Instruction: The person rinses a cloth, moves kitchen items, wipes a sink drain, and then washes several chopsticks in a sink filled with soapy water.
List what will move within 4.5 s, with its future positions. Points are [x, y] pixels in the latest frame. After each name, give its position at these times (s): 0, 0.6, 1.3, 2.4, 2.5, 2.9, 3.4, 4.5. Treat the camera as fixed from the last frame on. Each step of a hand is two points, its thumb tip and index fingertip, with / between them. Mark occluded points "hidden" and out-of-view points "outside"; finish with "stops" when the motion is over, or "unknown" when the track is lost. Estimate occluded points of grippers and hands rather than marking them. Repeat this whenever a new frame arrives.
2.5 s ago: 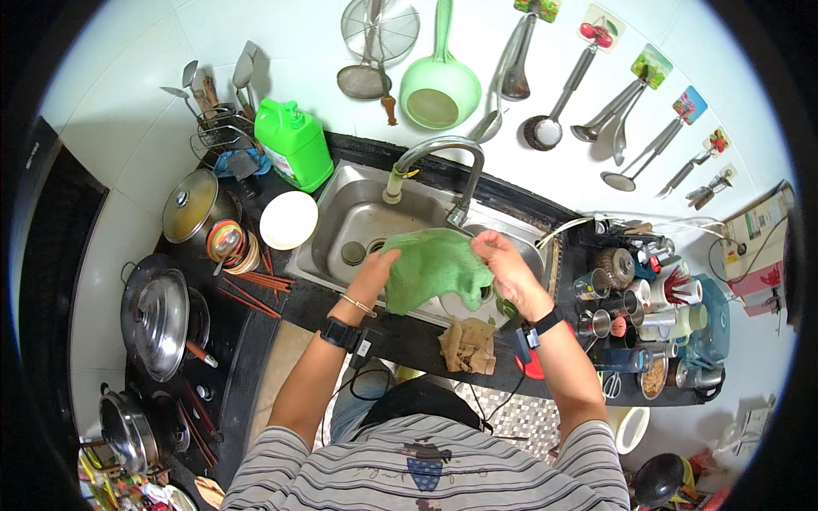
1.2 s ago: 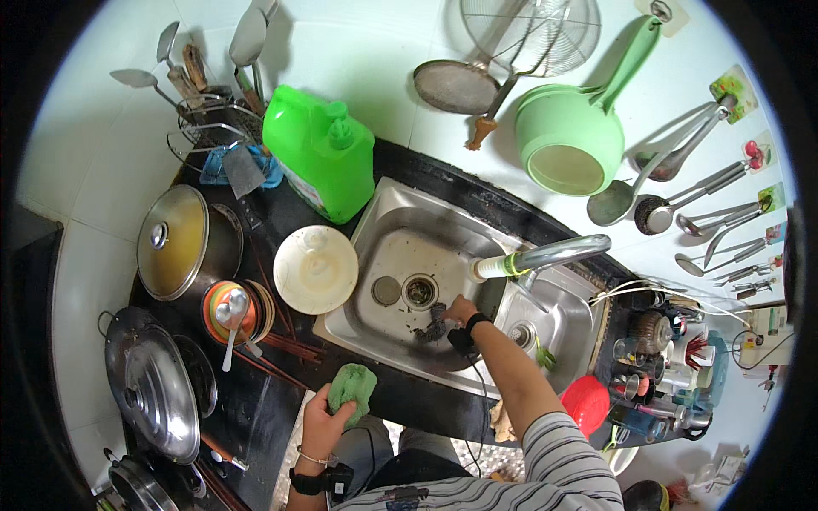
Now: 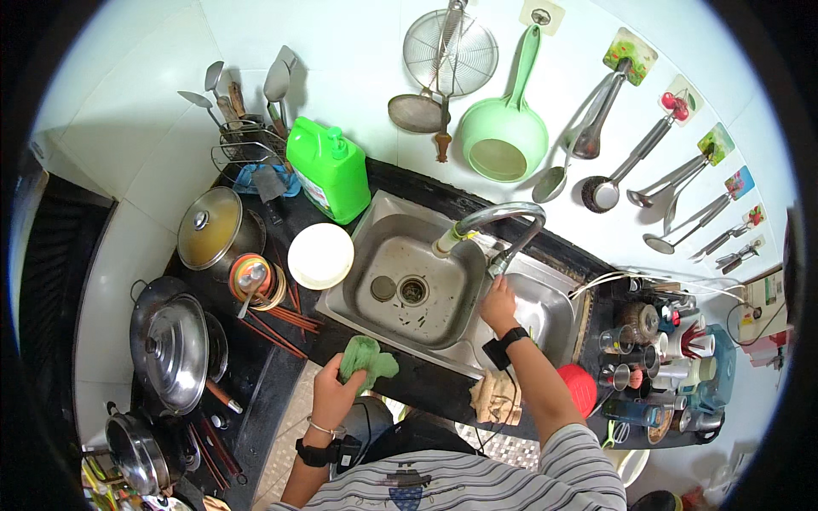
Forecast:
green cloth: [367, 362] [361, 356] [348, 367] [336, 366] [335, 363] [355, 359] [343, 361] [333, 366]
curved chrome faucet: [498, 212] [503, 241] [495, 241] [495, 241] [495, 241] [495, 241] [490, 233] [484, 189]
left hand: [362, 371]/[360, 362] [359, 366]/[357, 357] [348, 377]/[346, 368] [339, 376]/[335, 368] [339, 374]/[335, 366] [355, 368]/[352, 360] [346, 370]/[342, 362] [332, 377]/[328, 371]
right hand: [487, 292]/[501, 268] [472, 271]/[461, 253] [442, 298]/[457, 287] [467, 256]/[447, 256] [471, 267]/[452, 268] [472, 270]/[451, 275] [480, 251]/[471, 253] [439, 243]/[429, 239]

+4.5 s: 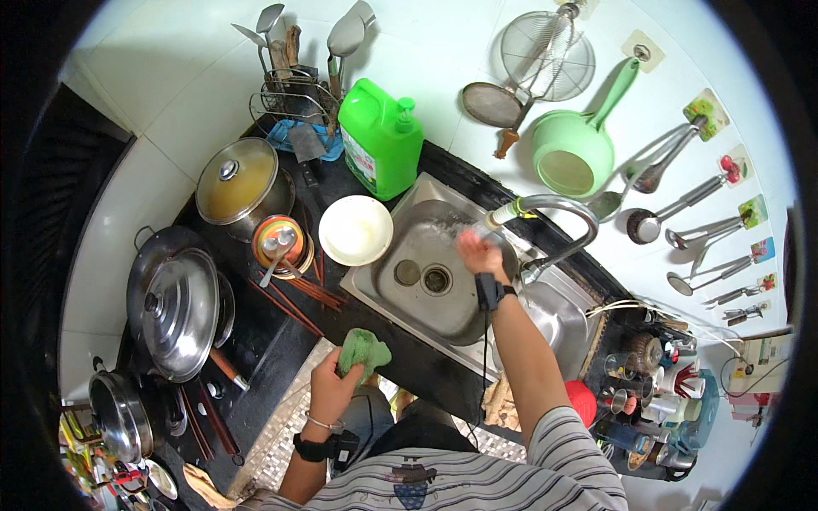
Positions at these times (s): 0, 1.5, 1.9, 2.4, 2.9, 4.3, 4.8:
green cloth: [363, 353] [378, 331] [371, 335] [371, 336] stops
round metal drain stopper: [406, 272] [464, 255] [453, 303] [425, 290] stops
left hand: [361, 365]/[357, 357] [370, 346]/[365, 338] [368, 352]/[363, 344] unknown
right hand: [477, 239]/[468, 234] [464, 258]/[468, 260] [457, 303]/[461, 299] [429, 327]/[427, 324] [422, 326]/[419, 306] [424, 311]/[433, 307] [428, 295]/[433, 292]

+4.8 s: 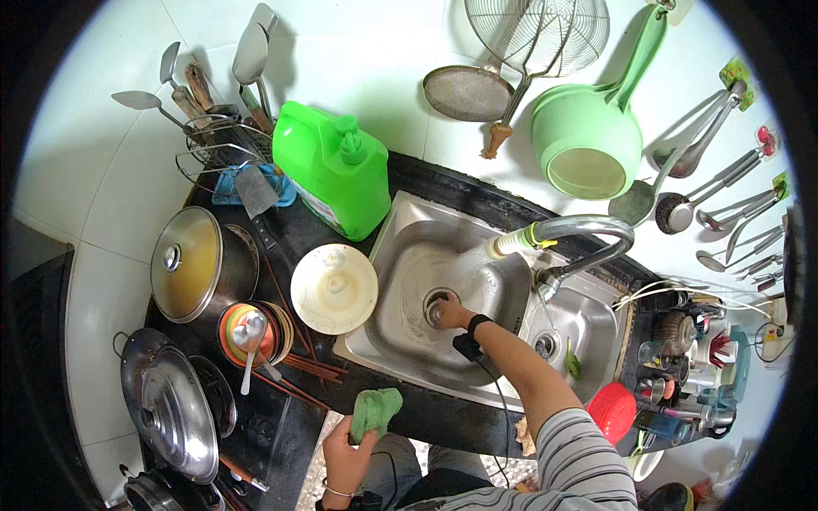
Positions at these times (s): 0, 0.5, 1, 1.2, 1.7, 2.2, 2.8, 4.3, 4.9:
green cloth: [374, 411] [377, 410] [375, 408] [374, 408] [382, 411] [414, 448] [391, 471] [313, 415] [349, 443]
left hand: [374, 430]/[369, 423] [376, 429]/[370, 424] [373, 428]/[367, 421] [372, 427]/[365, 420] [381, 430]/[372, 422] [418, 451]/[405, 442] [379, 454]/[378, 435] [312, 419]/[315, 404] [341, 440]/[344, 422]
right hand: [438, 318]/[442, 312] [439, 340]/[440, 318] [433, 330]/[434, 305] [432, 331]/[433, 305] [477, 300]/[475, 294] [530, 293]/[558, 278] [511, 304]/[531, 266] [366, 121]/[377, 153] [510, 251]/[501, 248]

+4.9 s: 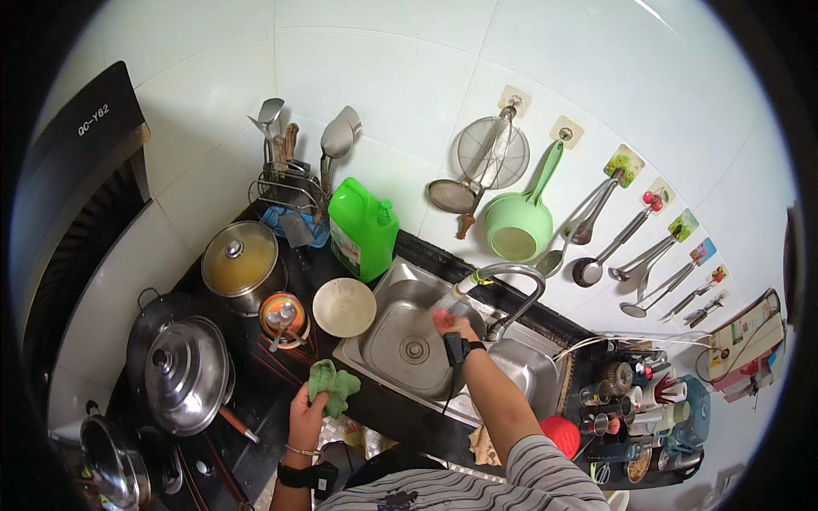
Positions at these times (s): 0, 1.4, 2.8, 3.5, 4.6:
green cloth: [332, 386] [346, 405] [374, 406] stops
curved chrome faucet: [514, 270] [478, 260] [485, 290] stops
left hand: [323, 394]/[326, 381] [335, 409]/[332, 391] [304, 406]/[297, 403] [303, 408]/[297, 403] [291, 387]/[306, 390]
right hand: [444, 311]/[437, 308] [455, 296]/[452, 267] [384, 358]/[381, 349] [303, 347]/[310, 345] [302, 393]/[308, 388]

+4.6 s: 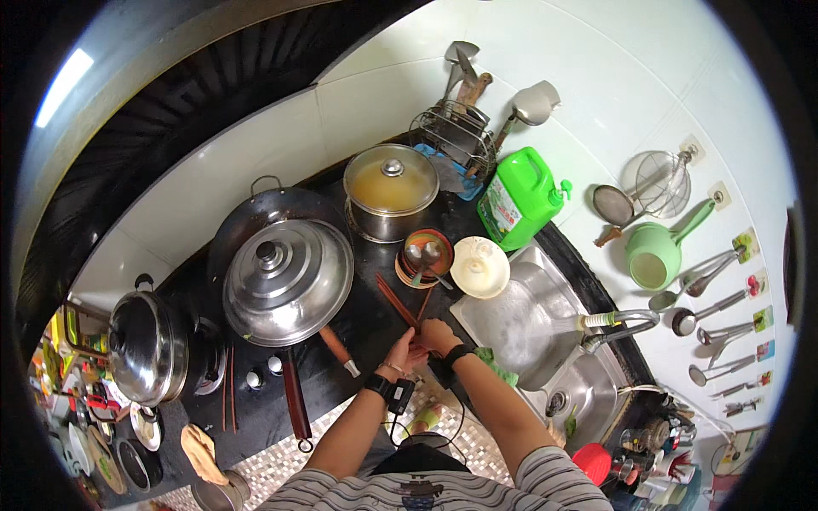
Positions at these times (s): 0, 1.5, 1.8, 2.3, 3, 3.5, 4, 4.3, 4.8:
bunch of red-brown chopsticks: [404, 309] [523, 332] [523, 332] hidden hidden hidden hidden hidden hidden
pair of red-brown chopsticks: [229, 388] [229, 388] [229, 388] [229, 388] [250, 381] [320, 463] [497, 399] [537, 336] hidden
left hand: [409, 326]/[420, 335] [500, 378]/[491, 375] [447, 376]/[440, 371] [294, 423]/[285, 421] [268, 396]/[270, 395] [347, 471]/[354, 467] [435, 451]/[437, 442] [422, 416]/[423, 409] [456, 387]/[454, 383]
right hand: [417, 337]/[424, 335] [503, 360]/[501, 365] [528, 334]/[531, 343] [468, 356]/[469, 353] [362, 453]/[376, 440] [340, 461]/[349, 458] [468, 409]/[470, 416] [511, 352]/[519, 352] [503, 378]/[506, 373]

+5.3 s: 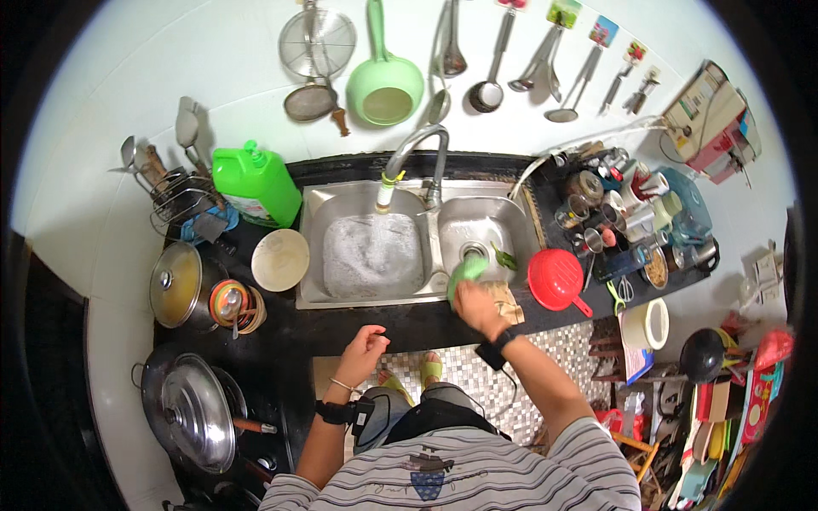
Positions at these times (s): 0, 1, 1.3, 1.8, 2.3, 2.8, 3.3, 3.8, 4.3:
green cloth: [467, 275] [477, 312] stops
steel wool scrubber: [475, 260] [475, 260] [475, 260] [475, 260] [475, 260] [475, 260] [467, 268] [472, 285] [552, 246]
left hand: [383, 340]/[382, 332] [352, 305]/[357, 302] [365, 314]/[368, 310] [362, 307]/[365, 304] [344, 268]/[349, 268] [384, 279]/[387, 278] [388, 288]/[390, 290] [410, 280]/[409, 277] [424, 282]/[422, 277]
right hand: [460, 304]/[465, 300] [417, 236]/[412, 240] [392, 221]/[384, 226] [413, 230]/[411, 235] [413, 236]/[411, 232] [491, 290]/[495, 284] [465, 278]/[470, 279] [482, 284]/[486, 284] [554, 240]/[553, 239]

